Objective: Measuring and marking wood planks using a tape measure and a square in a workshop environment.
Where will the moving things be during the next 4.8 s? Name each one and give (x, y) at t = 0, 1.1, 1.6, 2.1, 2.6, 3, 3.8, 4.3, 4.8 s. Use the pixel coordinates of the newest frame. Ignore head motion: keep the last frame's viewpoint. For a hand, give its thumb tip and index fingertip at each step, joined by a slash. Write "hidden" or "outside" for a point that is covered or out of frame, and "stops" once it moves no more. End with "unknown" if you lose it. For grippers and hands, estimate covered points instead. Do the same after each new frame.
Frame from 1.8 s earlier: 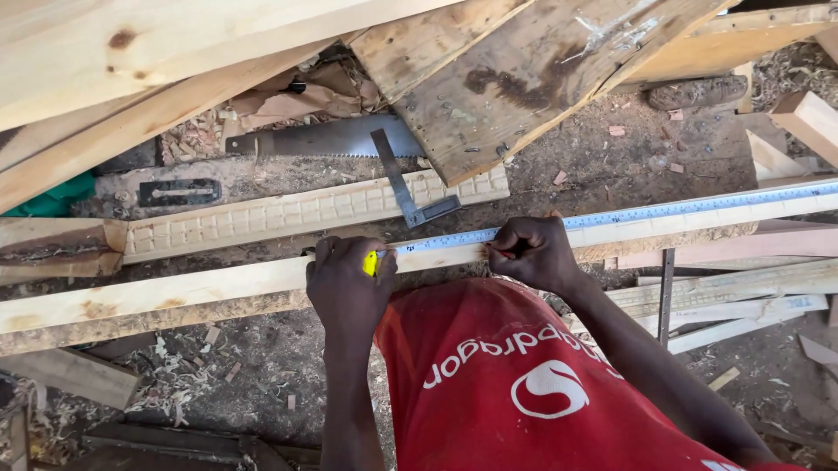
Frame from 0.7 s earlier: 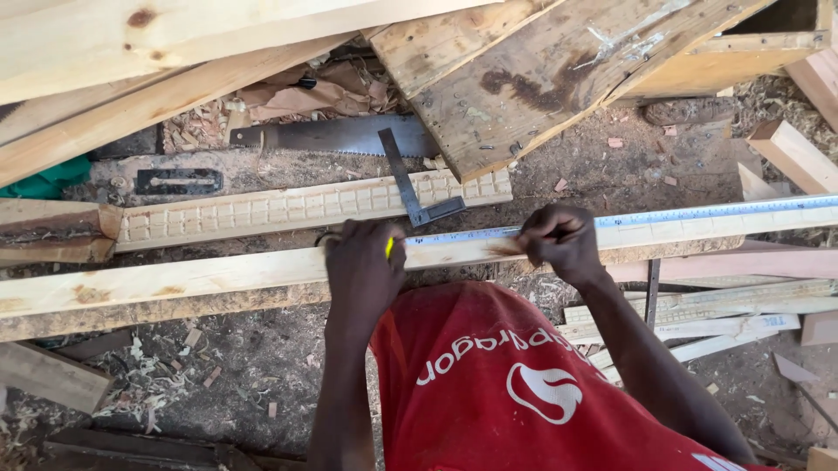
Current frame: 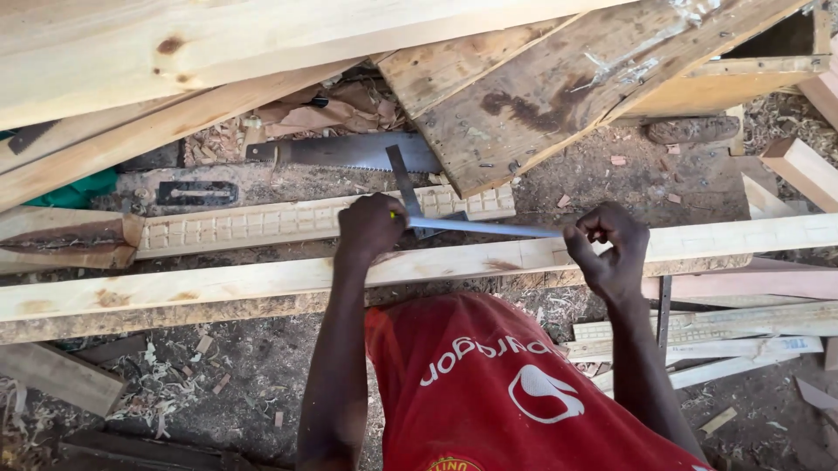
yellow tape measure: (393, 216) (332, 206) stops
metal try square: (411, 200) hidden (482, 274) (479, 250) (478, 252) (477, 250) (400, 231) (381, 236) (386, 241)
red pencil: (592, 235) hidden hidden hidden (522, 265) (493, 264) (531, 277) (514, 276) (527, 278)
left hand: (407, 220)/(409, 219) (439, 221)/(438, 198) (469, 318)/(456, 306) (463, 299)/(485, 263) (460, 295)/(484, 260) (462, 295)/(481, 261) (374, 252)/(373, 255) stops
right hand: (565, 227)/(579, 235) (568, 250)/(571, 276) (490, 293)/(480, 315) (492, 268)/(488, 289) (520, 267)/(532, 248) (496, 263)/(490, 248) (526, 272)/(526, 265) (506, 261)/(502, 262) (523, 260)/(519, 266)

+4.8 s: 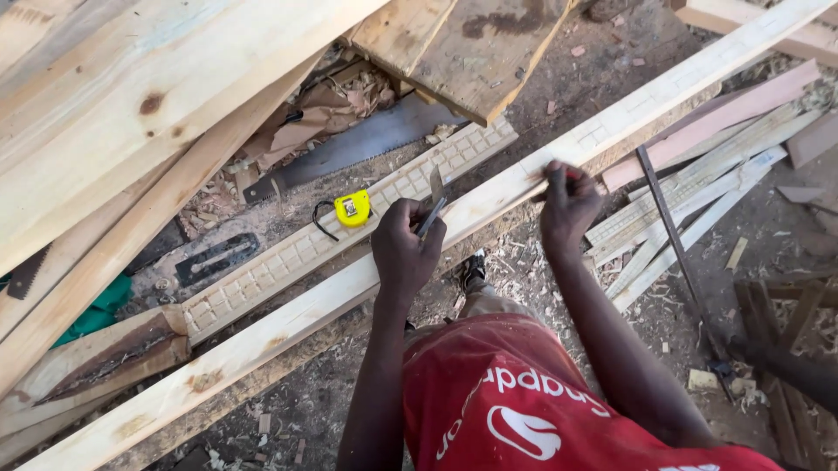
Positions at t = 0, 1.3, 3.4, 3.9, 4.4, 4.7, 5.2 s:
yellow tape measure: (352, 208) (352, 208) (395, 234) (362, 268) (368, 261) stops
metal try square: (433, 203) (369, 141) (363, 144) stops
red pencil: (571, 175) hidden hidden (713, 77) (538, 173) (516, 182) (525, 181)
left hand: (436, 216)/(427, 216) (376, 206)/(379, 169) (440, 209)/(427, 210) (395, 244)/(386, 247) (391, 243)/(375, 248) stops
right hand: (561, 161)/(557, 169) (554, 187)/(549, 177) unknown

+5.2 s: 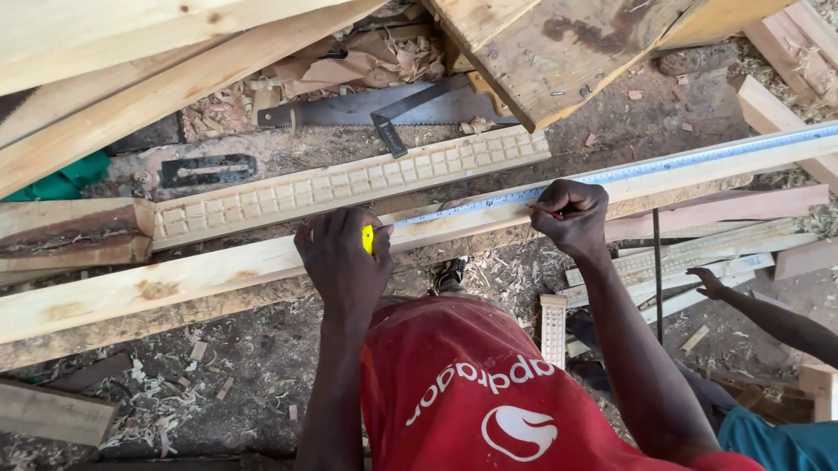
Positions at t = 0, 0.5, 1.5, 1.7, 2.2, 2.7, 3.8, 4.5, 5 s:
yellow tape measure: (368, 238) (367, 239) (361, 242) (363, 241) (362, 242) (401, 219) (329, 204) (336, 213) (336, 213)
metal try square: (395, 114) (395, 114) (395, 114) (395, 114) (395, 114) (395, 114) (395, 114) (399, 148) (467, 206)
red pencil: (546, 211) (542, 206) (513, 213) (511, 213) (512, 210) (482, 253) (508, 262) hidden hidden
left hand: (387, 230)/(373, 225) (385, 231)/(372, 225) (384, 230)/(370, 225) (385, 231)/(371, 226) (386, 229)/(372, 227) (422, 208)/(420, 202) (359, 187)/(356, 181) (385, 130)/(377, 123) (456, 248)/(455, 262)
right hand: (523, 210)/(539, 212) (523, 206)/(536, 208) (495, 215)/(509, 219) (493, 215)/(505, 216) (494, 213)/(505, 213) (492, 257)/(483, 238) (515, 267)/(499, 257) (530, 264)/(522, 295) (491, 241)/(480, 260)

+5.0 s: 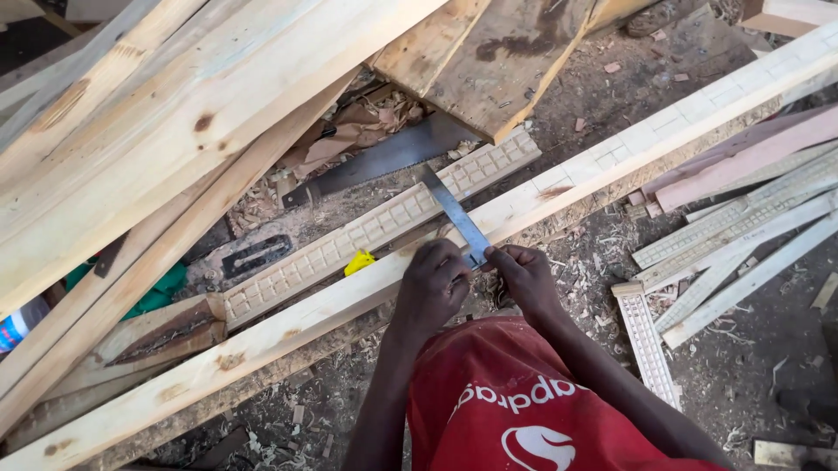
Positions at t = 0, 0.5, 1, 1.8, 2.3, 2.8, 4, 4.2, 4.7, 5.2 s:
yellow tape measure: (359, 263) (359, 263) (359, 263) (359, 263) (359, 263) (359, 263) (361, 257) (361, 227) (476, 280) (476, 281)
metal try square: (460, 222) (462, 214) (462, 214) (473, 203) (484, 194) (469, 207) (321, 180) stops
red pencil: hidden hidden (514, 228) (531, 201) (513, 199) (542, 216) (538, 238) (546, 250) (535, 269) (525, 287)
left hand: (459, 263)/(460, 275) (461, 273)/(478, 237) (461, 269)/(480, 235) (473, 259)/(493, 227) (487, 253)/(505, 219) (462, 256)/(473, 226) (373, 257)/(365, 246) (365, 232)/(355, 207) (496, 298)/(478, 243) (487, 276)/(484, 238)
right hand: (489, 247)/(485, 268) (494, 239)/(494, 255) (499, 222)/(498, 213) (523, 203)/(515, 197) (511, 200)/(504, 192) (537, 223)/(532, 221) (549, 242)/(536, 231) (545, 265)/(531, 237) (491, 260)/(486, 266) (484, 293)/(499, 269)

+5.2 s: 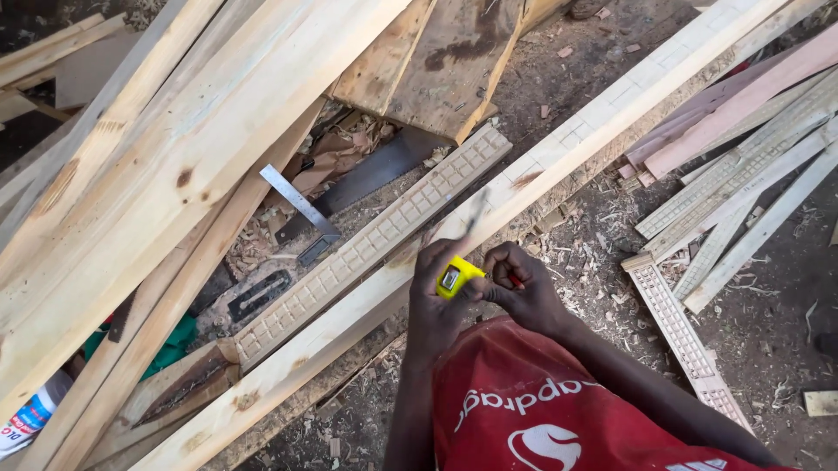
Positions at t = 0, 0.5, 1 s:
yellow tape measure: (457, 277) (394, 292) (307, 311)
left hand: (467, 271)/(459, 235) (414, 291)/(416, 280) (303, 290)/(298, 288)
right hand: (475, 289)/(485, 263) (487, 262)/(495, 256) (494, 219)/(492, 213)

